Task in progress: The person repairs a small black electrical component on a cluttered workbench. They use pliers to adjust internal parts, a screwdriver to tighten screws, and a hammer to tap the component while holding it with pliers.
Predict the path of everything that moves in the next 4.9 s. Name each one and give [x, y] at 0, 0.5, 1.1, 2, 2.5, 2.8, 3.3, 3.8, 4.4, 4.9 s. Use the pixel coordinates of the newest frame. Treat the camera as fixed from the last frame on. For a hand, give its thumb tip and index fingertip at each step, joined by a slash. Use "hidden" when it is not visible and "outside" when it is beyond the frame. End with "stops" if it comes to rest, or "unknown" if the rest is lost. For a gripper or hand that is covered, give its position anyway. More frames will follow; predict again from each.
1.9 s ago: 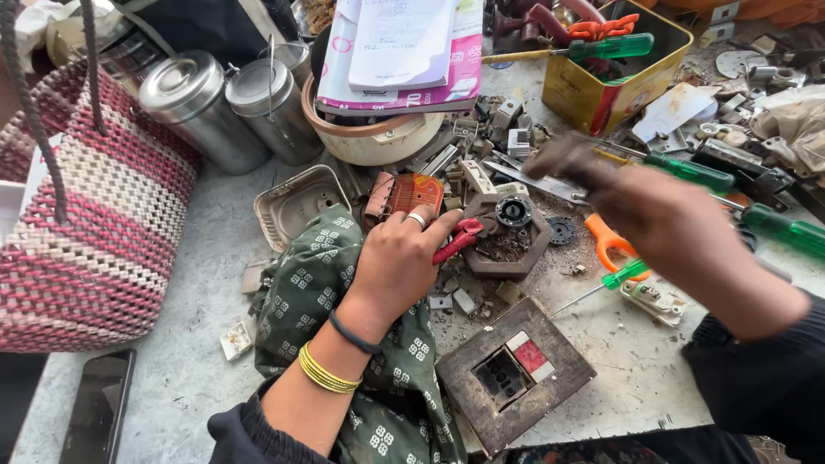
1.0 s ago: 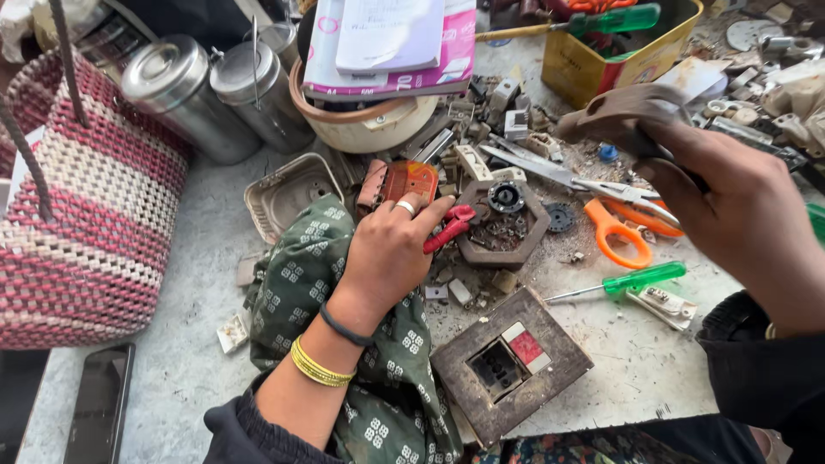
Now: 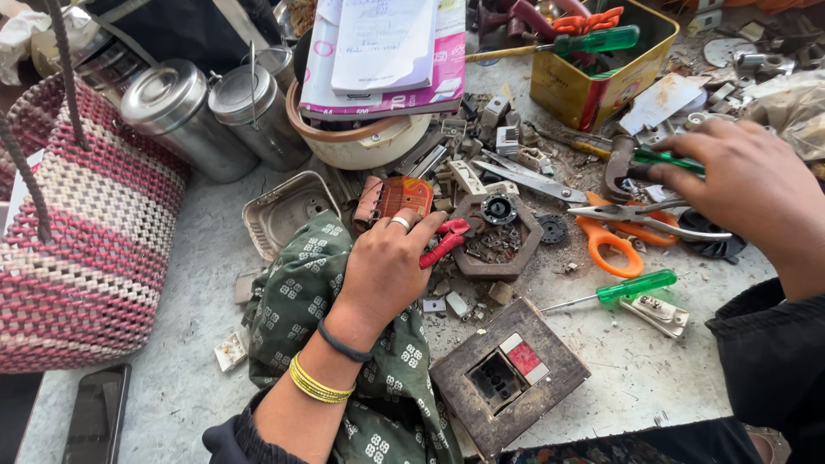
red-handled pliers: [450, 237] [450, 236] [458, 246] [435, 217] [392, 188] [407, 195] [416, 198] [426, 196] [405, 180] [473, 232]
round black electrical component: [499, 209] [500, 210] [505, 211] [470, 158] [372, 132] [397, 139] [407, 144] [423, 144] [385, 132] [492, 177]
metal needle-nose pliers: [641, 215] [625, 219] [621, 229] [628, 212] [641, 217] [640, 217] [644, 225] [659, 204] stops
large orange-handled scissors: [583, 206] [583, 206] [583, 206] [583, 206] [583, 206] [583, 206] [583, 206] [582, 200] [621, 186] [633, 125]
left hand: [425, 254]/[440, 213] [428, 251]/[442, 213] [443, 271]/[449, 224] [447, 239]/[438, 208] [410, 217]/[410, 197] [421, 221]/[429, 208] [427, 220]/[436, 215] [441, 214]/[441, 205] [423, 195]/[427, 194] [484, 265]/[489, 249]
right hand: [658, 176]/[675, 153] [577, 227]/[565, 204] [567, 248]/[551, 223] [640, 210]/[648, 194] [688, 222]/[678, 200] [669, 227]/[668, 213] [668, 251]/[671, 218] [618, 249]/[635, 214] [652, 214]/[640, 192] [672, 173]/[689, 133]

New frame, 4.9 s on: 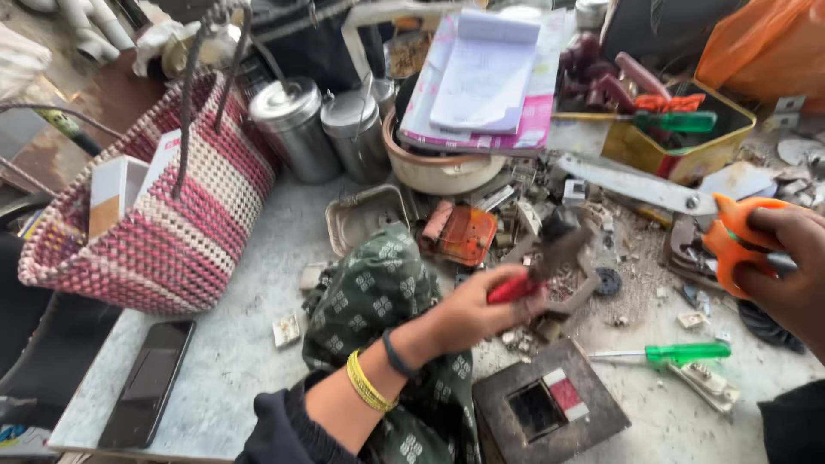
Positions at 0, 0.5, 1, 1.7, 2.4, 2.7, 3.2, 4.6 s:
red-handled pliers: [531, 275] [521, 305] [506, 305] [507, 358] [463, 269] [434, 249] [340, 223] [431, 246]
round black electrical component: [558, 228] [559, 262] [549, 263] [553, 340] [469, 222] [423, 196] [306, 175] [409, 196]
large orange-handled scissors: [703, 206] [724, 239] [724, 242] [655, 290] [653, 262] [649, 266] [651, 254] [666, 255]
left hand: [537, 307]/[543, 293] [523, 331]/[529, 333] [506, 328]/[510, 337] [493, 377]/[490, 380] [473, 296]/[476, 298] [448, 274]/[453, 280] [360, 239]/[372, 242] [465, 278]/[458, 262]
right hand: [734, 260]/[756, 225] [734, 264]/[752, 230] [732, 275]/[747, 233] [713, 324]/[709, 276] [674, 312]/[683, 278] [667, 325]/[690, 298] [667, 322]/[674, 291] [581, 210]/[572, 196]

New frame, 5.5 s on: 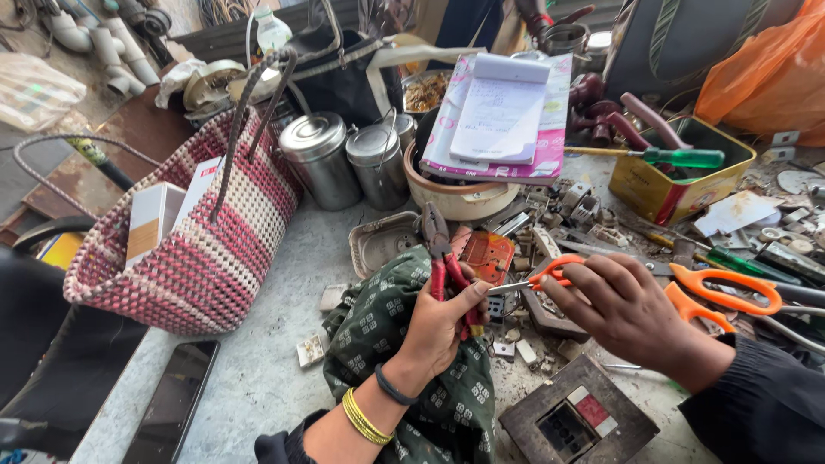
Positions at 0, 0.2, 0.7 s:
red-handled pliers: [443, 266] [455, 266] [469, 277]
round black electrical component: [423, 226] [435, 228] [476, 237]
small orange-handled scissors: [535, 281] [536, 287] [582, 275]
left hand: [482, 285]/[471, 276] [492, 295]/[482, 282] [476, 296]/[490, 307]
right hand: [574, 301]/[543, 276] [574, 299]/[537, 262] [598, 309]/[592, 253]

